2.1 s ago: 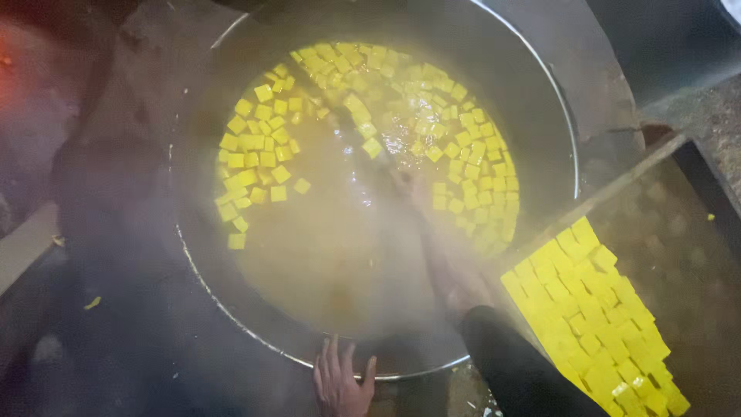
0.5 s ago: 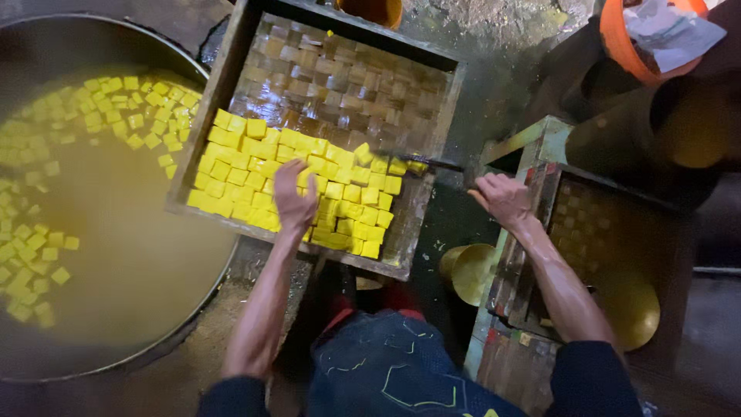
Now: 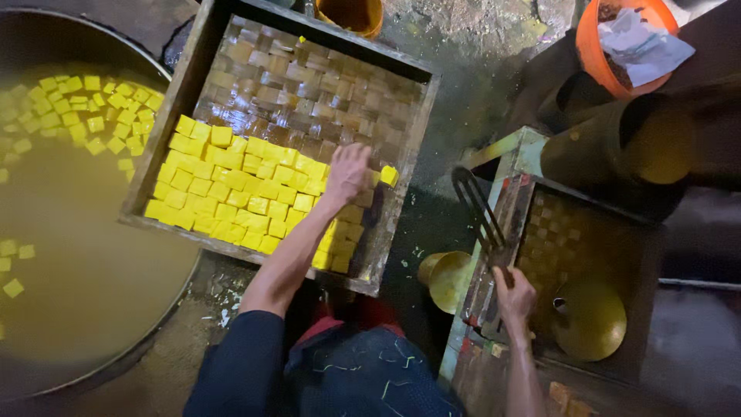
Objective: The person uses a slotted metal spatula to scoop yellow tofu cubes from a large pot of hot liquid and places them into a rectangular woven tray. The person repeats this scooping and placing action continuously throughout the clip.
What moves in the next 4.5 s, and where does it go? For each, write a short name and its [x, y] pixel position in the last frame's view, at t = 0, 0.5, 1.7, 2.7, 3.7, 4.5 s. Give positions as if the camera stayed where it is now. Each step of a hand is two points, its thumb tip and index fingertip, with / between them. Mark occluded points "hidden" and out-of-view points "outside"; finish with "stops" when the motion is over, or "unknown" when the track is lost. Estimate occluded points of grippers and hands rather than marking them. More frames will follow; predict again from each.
slotted metal spatula: [483, 220] [496, 245] [107, 233] [99, 181] [152, 96] [299, 95]
row of yellow tofu cubes: hidden hidden hidden [85, 177] [125, 78] [222, 110]
left hand: [368, 170]/[368, 146] [384, 154]/[382, 151] [129, 323]/[113, 327] [140, 337]/[130, 338] [130, 349]/[114, 353] [214, 146]/[202, 136]
right hand: [497, 270]/[505, 270] [506, 291]/[511, 291] [126, 237]/[148, 233] [114, 199]/[134, 205] [202, 139]/[213, 149] [334, 136]/[344, 129]

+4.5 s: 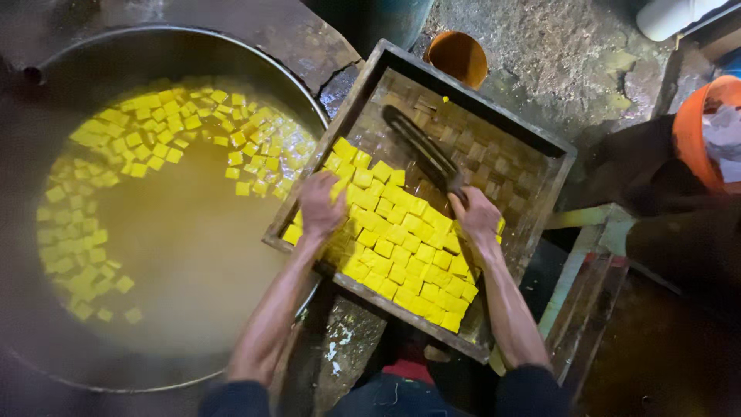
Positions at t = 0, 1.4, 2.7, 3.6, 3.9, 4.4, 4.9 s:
slotted metal spatula: [426, 153] [411, 163] [125, 275] [132, 183] [186, 188] [183, 161] [202, 150]
row of yellow tofu cubes: hidden hidden [89, 266] [108, 175] [177, 187] [165, 155] [186, 139]
left hand: [345, 189]/[337, 178] [224, 308]/[202, 302] [216, 348]/[195, 348] [248, 357]/[229, 355] [229, 356]/[207, 354] [240, 357]/[216, 357] [214, 364]/[191, 364]
right hand: [451, 197]/[461, 191] [448, 198]/[458, 190] [159, 286]/[173, 290] [162, 199]/[182, 208] [210, 206]/[219, 212] [199, 176]/[223, 185] [256, 194]/[261, 199]

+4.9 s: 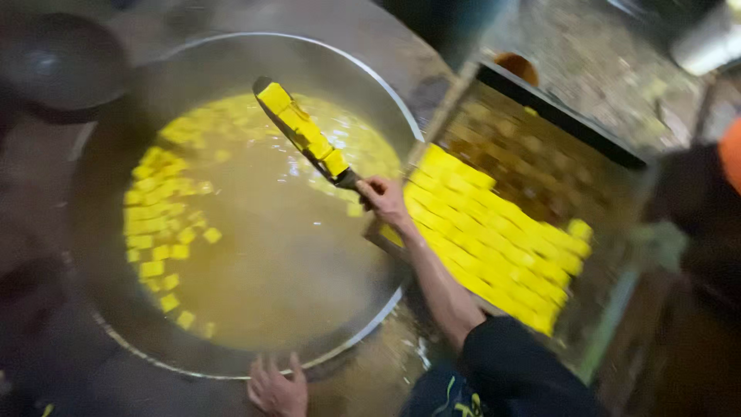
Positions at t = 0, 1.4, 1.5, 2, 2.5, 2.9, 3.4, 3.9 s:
slotted metal spatula: [313, 141] [656, 272] [663, 285] [447, 185] [290, 241] [247, 204] [542, 207] [641, 249]
row of yellow tofu cubes: [303, 130] [500, 195] [501, 197] hidden hidden hidden hidden hidden
single yellow tofu cube: hidden hidden hidden hidden [231, 221] [218, 179] [523, 166] [554, 223]
left hand: [295, 353]/[272, 351] [537, 220]/[528, 196] [545, 242]/[545, 215] [313, 308]/[297, 304] [330, 318]/[302, 318] [328, 328]/[301, 326] [291, 340]/[280, 339] [443, 272]/[435, 258]
right hand: [359, 185]/[358, 191] [663, 328]/[661, 327] [663, 342]/[659, 342] [480, 247]/[477, 251] [295, 248]/[310, 246] [288, 232]/[291, 236] [574, 269]/[571, 269] [660, 299]/[668, 299]

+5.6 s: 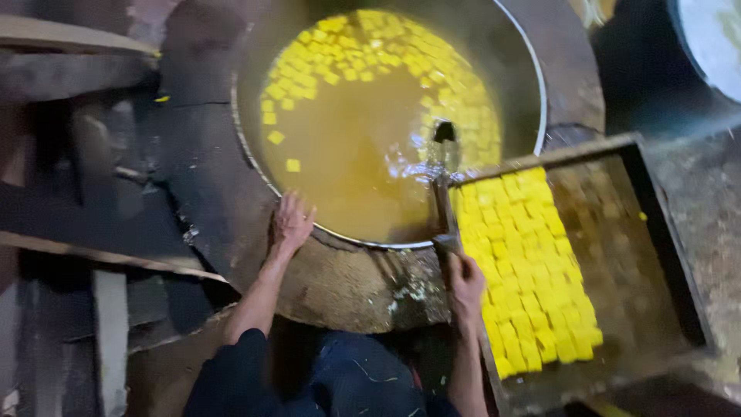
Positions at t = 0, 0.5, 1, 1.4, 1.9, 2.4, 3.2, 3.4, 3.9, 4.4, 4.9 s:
slotted metal spatula: [446, 191] [360, 136] [303, 116] [361, 130] [355, 94] [359, 87] [570, 249] [564, 242] [588, 261] [593, 359] [589, 365]
row of yellow tofu cubes: hidden hidden [288, 94] [362, 132] [350, 88] [357, 75] [578, 230] [568, 221] [545, 227] [538, 225] [547, 226]
left hand: [315, 205]/[306, 189] [327, 228]/[310, 211] [325, 236]/[309, 221] [326, 240]/[313, 226] [322, 251]/[310, 237] [309, 243]/[297, 227] [329, 212]/[325, 201] [376, 200]/[374, 189] [516, 232]/[524, 222] [537, 265]/[558, 252] [523, 218]/[536, 204]
right hand: [451, 257]/[450, 256] [374, 147]/[384, 150] [313, 129]/[321, 146] [375, 159]/[377, 170] [368, 111]/[376, 119] [375, 131]/[373, 143] [576, 295]/[580, 299] [571, 288]/[577, 292] [571, 312]/[582, 315] [567, 406]/[574, 413] [557, 416]/outside

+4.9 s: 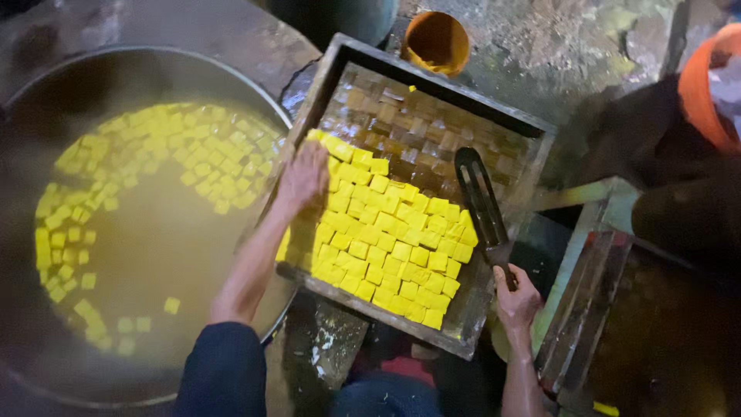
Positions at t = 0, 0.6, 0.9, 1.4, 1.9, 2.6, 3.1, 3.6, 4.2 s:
slotted metal spatula: [484, 208] [228, 233] [221, 291] [135, 310] [158, 242] [79, 226] [358, 182] [452, 161] [490, 206]
row of yellow tofu cubes: hidden hidden hidden [125, 300] [163, 232] [84, 211] [349, 160] [417, 170] [415, 175]
left hand: [327, 169]/[324, 147] [188, 364]/[168, 364] [200, 355]/[180, 357] [192, 365]/[169, 367] [195, 368]/[172, 370] [217, 369]/[196, 369] [192, 381]/[173, 381] [261, 303]/[245, 293] [423, 176]/[423, 157]
right hand: [498, 270]/[509, 266] [289, 267]/[294, 262] [246, 292]/[265, 279] [152, 311]/[171, 307] [176, 249]/[196, 249] [143, 248]/[154, 249] [400, 220]/[404, 216] [487, 204]/[501, 197] [537, 256]/[547, 248]

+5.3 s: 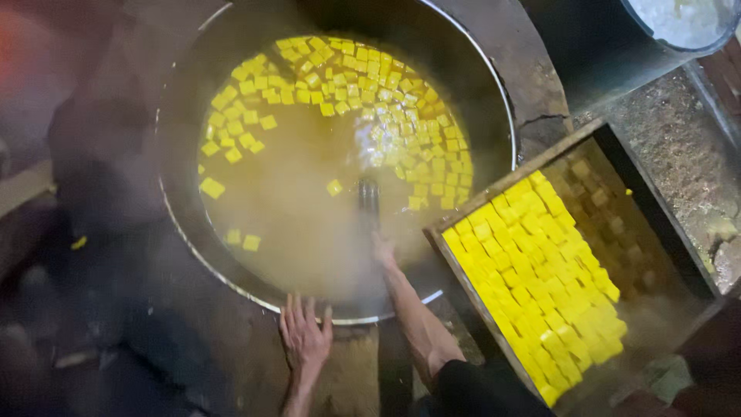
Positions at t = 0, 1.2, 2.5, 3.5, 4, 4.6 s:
slotted metal spatula: [369, 208] [628, 348] hidden hidden outside outside
row of yellow tofu cubes: hidden [636, 316] [603, 321] [638, 317] [610, 309] [599, 305]
left hand: [327, 308]/[308, 294] [310, 296]/[297, 286] [592, 337]/[611, 320] [656, 332]/[656, 315] [600, 316]/[628, 296] [551, 364]/[566, 351]
right hand: [368, 221]/[369, 233] [635, 405]/[642, 404] outside outside outside outside

